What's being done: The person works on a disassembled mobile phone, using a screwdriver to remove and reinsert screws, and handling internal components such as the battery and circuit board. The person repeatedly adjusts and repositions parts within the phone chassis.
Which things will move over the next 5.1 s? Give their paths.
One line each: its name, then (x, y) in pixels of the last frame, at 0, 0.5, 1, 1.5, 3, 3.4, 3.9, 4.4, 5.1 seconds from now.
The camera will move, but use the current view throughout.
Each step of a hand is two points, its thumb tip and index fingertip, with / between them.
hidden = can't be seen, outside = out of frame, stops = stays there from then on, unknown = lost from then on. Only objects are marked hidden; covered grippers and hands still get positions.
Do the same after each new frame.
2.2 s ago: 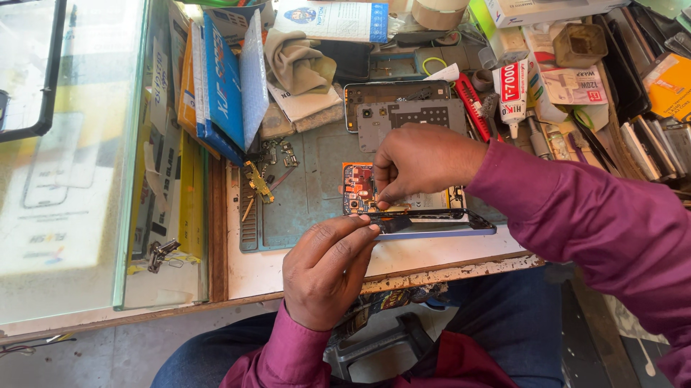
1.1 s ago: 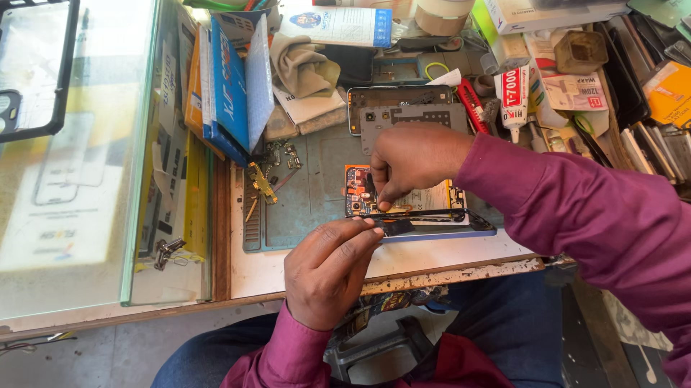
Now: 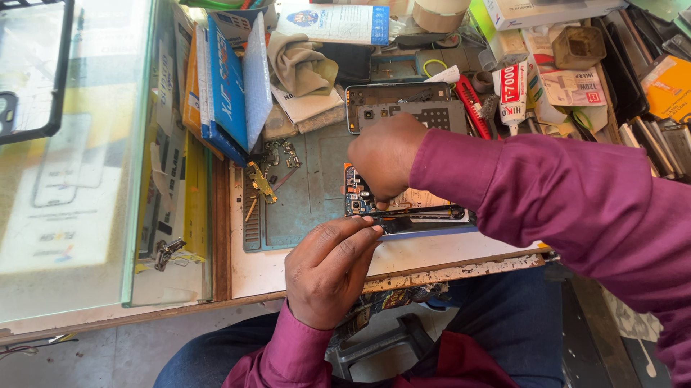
opened smartphone with exposed battery: (408, 200) (408, 200) (408, 200) (408, 200) (391, 201) (391, 199) (392, 195) (409, 201) (407, 196)
blue phone housing frame: (423, 223) (423, 222) (426, 219) (410, 195) (393, 202) (392, 200) (394, 195) (409, 202) (408, 197)
left hand: (375, 241)/(375, 226) (374, 239)/(375, 226) (371, 226)/(373, 207) (364, 180)/(363, 152) (345, 222)/(334, 194) (348, 220)/(334, 189) (358, 224)/(341, 185) (367, 221)/(373, 186) (364, 226)/(370, 154)
right hand: (386, 207)/(380, 173) (386, 207)/(393, 195) (382, 185)/(384, 180) (444, 191)/(427, 157) (424, 232)/(401, 155) (423, 230)/(403, 154) (418, 225)/(405, 160) (426, 269)/(429, 262) (425, 266)/(427, 261)

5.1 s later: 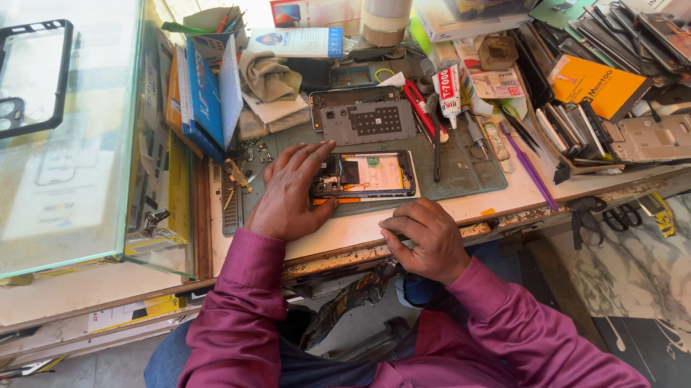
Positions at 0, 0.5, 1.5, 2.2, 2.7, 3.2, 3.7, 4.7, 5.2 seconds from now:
left hand: (332, 205)/(329, 140) (323, 201)/(319, 141) (335, 196)/(329, 154) (329, 191)/(329, 156) (331, 194)/(329, 155) (334, 193)/(330, 155) (336, 194)/(331, 156) (334, 194)/(329, 156) (332, 195)/(319, 138)
right hand: (385, 231)/(385, 226) (439, 303)/(440, 288) (402, 199)/(402, 189) (404, 199)/(399, 193) (403, 201)/(399, 195) (404, 201)/(401, 194) (410, 202)/(415, 197) (409, 198)/(408, 159) (387, 204)/(384, 153)

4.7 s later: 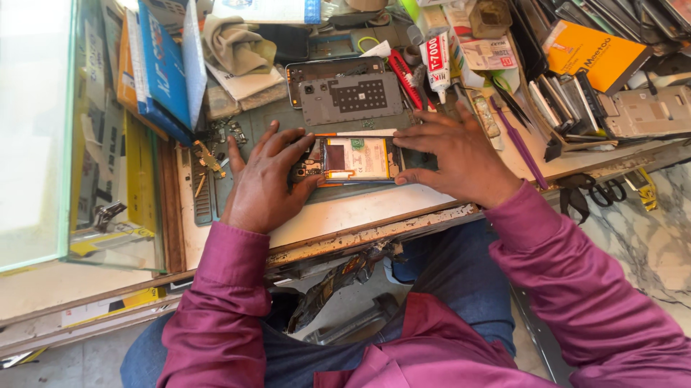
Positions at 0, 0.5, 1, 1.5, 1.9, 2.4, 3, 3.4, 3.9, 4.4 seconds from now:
blue phone housing frame: (345, 158) (344, 160) (346, 158) (344, 147) (350, 155) (341, 154) (354, 153) (355, 148) hidden hidden
left hand: (317, 180)/(310, 138) (315, 182)/(297, 119) (313, 183)/(294, 107) (295, 136)/(295, 127) (302, 151)/(300, 142) (304, 153)/(302, 147) (305, 149)/(301, 145) (303, 144)/(303, 124) (293, 135)/(308, 146) (288, 135)/(304, 145)
right hand: (398, 183)/(397, 140) (375, 190)/(370, 134) (379, 138)/(365, 130) (381, 131)/(373, 114) (372, 147)/(374, 141) (337, 157)/(346, 140) (402, 151)/(390, 139) (401, 142)/(384, 125) (400, 129)/(383, 114) (410, 127)/(397, 145)

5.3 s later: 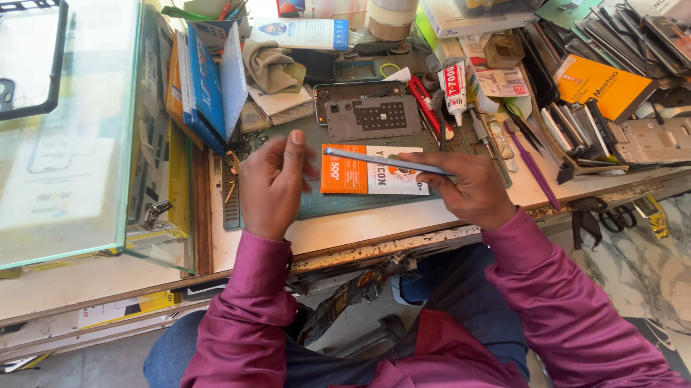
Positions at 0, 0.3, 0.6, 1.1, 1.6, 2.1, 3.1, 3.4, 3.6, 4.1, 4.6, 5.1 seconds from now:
opened smartphone with exposed battery: (389, 163) (393, 161) (394, 165) (396, 159) (379, 154) (371, 149) (386, 187) (387, 160) (384, 164) (373, 164) (372, 163) (381, 164)
left hand: (303, 130)/(313, 151) (341, 163)/(340, 129) (339, 158)/(346, 140) (349, 164)/(347, 128) (325, 151)/(332, 138) (308, 149)/(318, 137) (340, 176)/(351, 167) (330, 176)/(321, 121) (339, 195)/(332, 137) (343, 193)/(329, 147) (346, 168)/(330, 138) (354, 159)/(350, 138)
right hand: (419, 177)/(409, 154) (420, 176)/(413, 157) (424, 178)/(420, 162) (437, 174)/(425, 159) (440, 161)/(423, 137) (413, 170)/(408, 145) (401, 227)/(379, 150) (403, 188)/(388, 113) (395, 191)/(384, 118) (379, 198)/(373, 130) (381, 191)/(376, 135) (382, 221)/(377, 193)

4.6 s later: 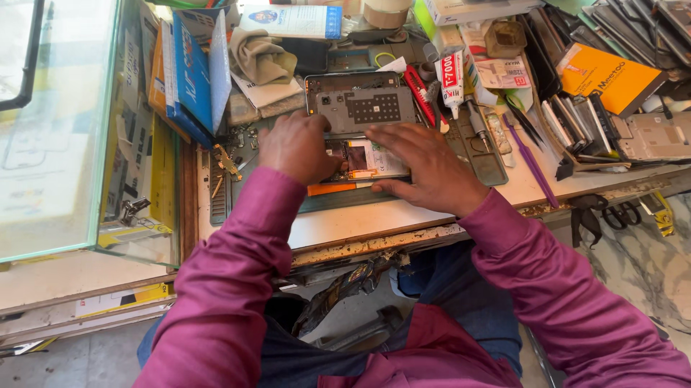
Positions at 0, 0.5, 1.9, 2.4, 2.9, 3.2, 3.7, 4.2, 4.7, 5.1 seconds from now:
left hand: (339, 164)/(323, 132) (348, 154)/(344, 132) (345, 162)/(345, 139) (341, 144)/(347, 139) (341, 140)/(347, 138) (339, 145)/(346, 139) (340, 149)/(347, 140) (343, 160)/(346, 140) stops
right hand: (373, 189)/(369, 131) (373, 220)/(368, 192) stops

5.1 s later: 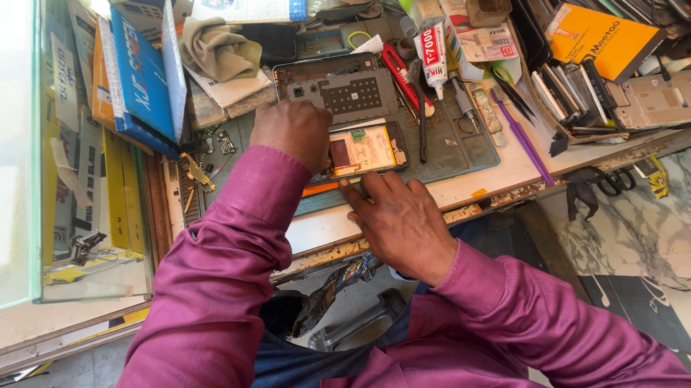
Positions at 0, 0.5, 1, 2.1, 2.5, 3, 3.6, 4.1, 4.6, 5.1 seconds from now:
left hand: (316, 149)/(321, 130) (316, 147)/(323, 130) (315, 145)/(323, 130) (317, 149)/(322, 129) (322, 158)/(321, 130) (322, 158)/(322, 127) (320, 153)/(322, 127) (320, 151)/(316, 128) (319, 196)/(274, 126) (315, 197)/(240, 125)
right hand: (352, 220)/(344, 186) (353, 220)/(345, 186) (353, 220)/(344, 186) (352, 219)/(344, 188) (352, 219)/(344, 187) (350, 218)/(342, 186) (351, 219)/(343, 186) (362, 214)/(354, 183) (372, 183)/(337, 116) (375, 162)/(346, 120)

